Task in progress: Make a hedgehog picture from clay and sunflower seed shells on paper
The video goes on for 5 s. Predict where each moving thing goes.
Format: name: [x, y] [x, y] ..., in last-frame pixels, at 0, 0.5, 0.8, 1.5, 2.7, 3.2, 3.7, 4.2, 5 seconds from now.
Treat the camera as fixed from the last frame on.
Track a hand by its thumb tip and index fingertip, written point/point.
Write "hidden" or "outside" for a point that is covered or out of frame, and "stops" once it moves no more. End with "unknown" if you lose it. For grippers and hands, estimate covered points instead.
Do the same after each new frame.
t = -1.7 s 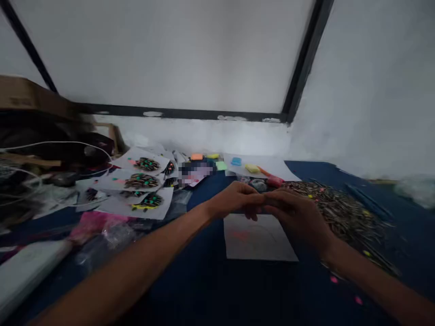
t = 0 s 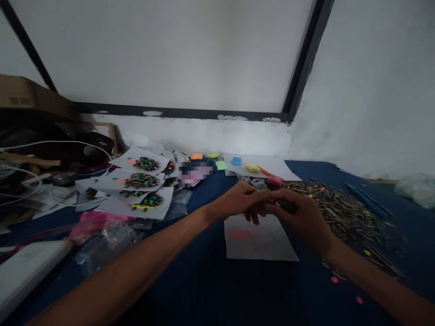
small clear plastic zip bag: hidden [259, 201] [262, 203] [261, 201] [243, 197] [248, 198] [257, 202] [262, 202] [258, 199]
left hand: [275, 192]/[269, 214] [269, 191]/[269, 199] [274, 201]/[272, 208] [272, 197]/[268, 204] [250, 173]/[251, 178] [259, 184]/[261, 187] [259, 193]/[267, 194] [271, 200]/[271, 207] [261, 183]/[269, 194]
right hand: [265, 205]/[262, 201] [268, 199]/[269, 207] [268, 202]/[269, 200] [280, 192]/[283, 197] [274, 199]/[279, 203] [270, 194]/[270, 205] [267, 200]/[263, 199] [265, 203]/[266, 203] [270, 198]/[267, 196]

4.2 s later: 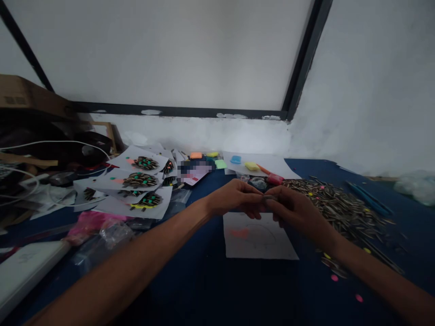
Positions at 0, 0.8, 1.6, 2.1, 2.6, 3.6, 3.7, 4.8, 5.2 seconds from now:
small clear plastic zip bag: [262, 201] [257, 197] [247, 196] [245, 192] stops
black marker pen: hidden hidden hidden [293, 190] [285, 217] stops
left hand: [270, 199]/[271, 206] [260, 182]/[268, 192] [244, 204]/[249, 199] [244, 215]/[244, 214] [246, 209]/[243, 211] [250, 211]/[243, 211] stops
right hand: [264, 202]/[265, 201] [270, 197]/[266, 194] [281, 197]/[286, 205] [272, 196]/[276, 198] [256, 216]/[262, 224] [255, 219]/[258, 228] [256, 218]/[260, 228] [259, 217]/[266, 227] [255, 218]/[262, 228]

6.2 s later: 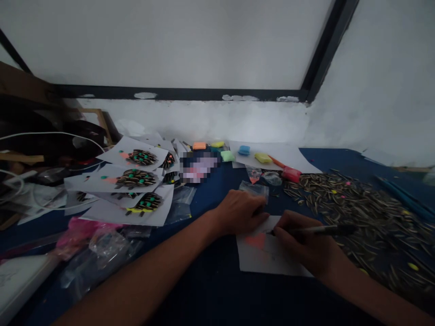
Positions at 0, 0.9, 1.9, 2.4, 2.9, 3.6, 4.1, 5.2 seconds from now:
black marker pen: [313, 231] [314, 228] [324, 227] [319, 231] [319, 232] [319, 232] [323, 233] [323, 234]
right hand: [275, 227]/[283, 239] [276, 225]/[286, 237] [282, 225]/[293, 238] [280, 225]/[289, 240] [279, 226]/[288, 240] [278, 227]/[288, 242] [284, 226]/[292, 240] [282, 228]/[291, 241]

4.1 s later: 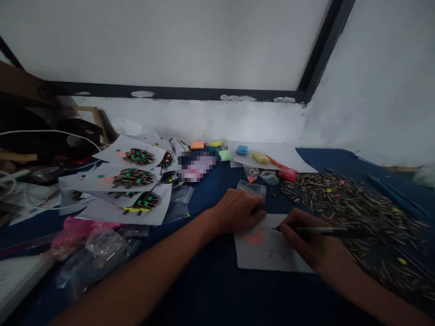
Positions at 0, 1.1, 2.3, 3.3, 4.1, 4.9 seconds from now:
black marker pen: [318, 230] [317, 231] [319, 231] [315, 237] [309, 236] [311, 237]
right hand: [280, 224]/[289, 238] [278, 226]/[287, 238] [280, 224]/[290, 239] [275, 230]/[281, 241] [272, 229]/[276, 239] [272, 233]/[279, 243]

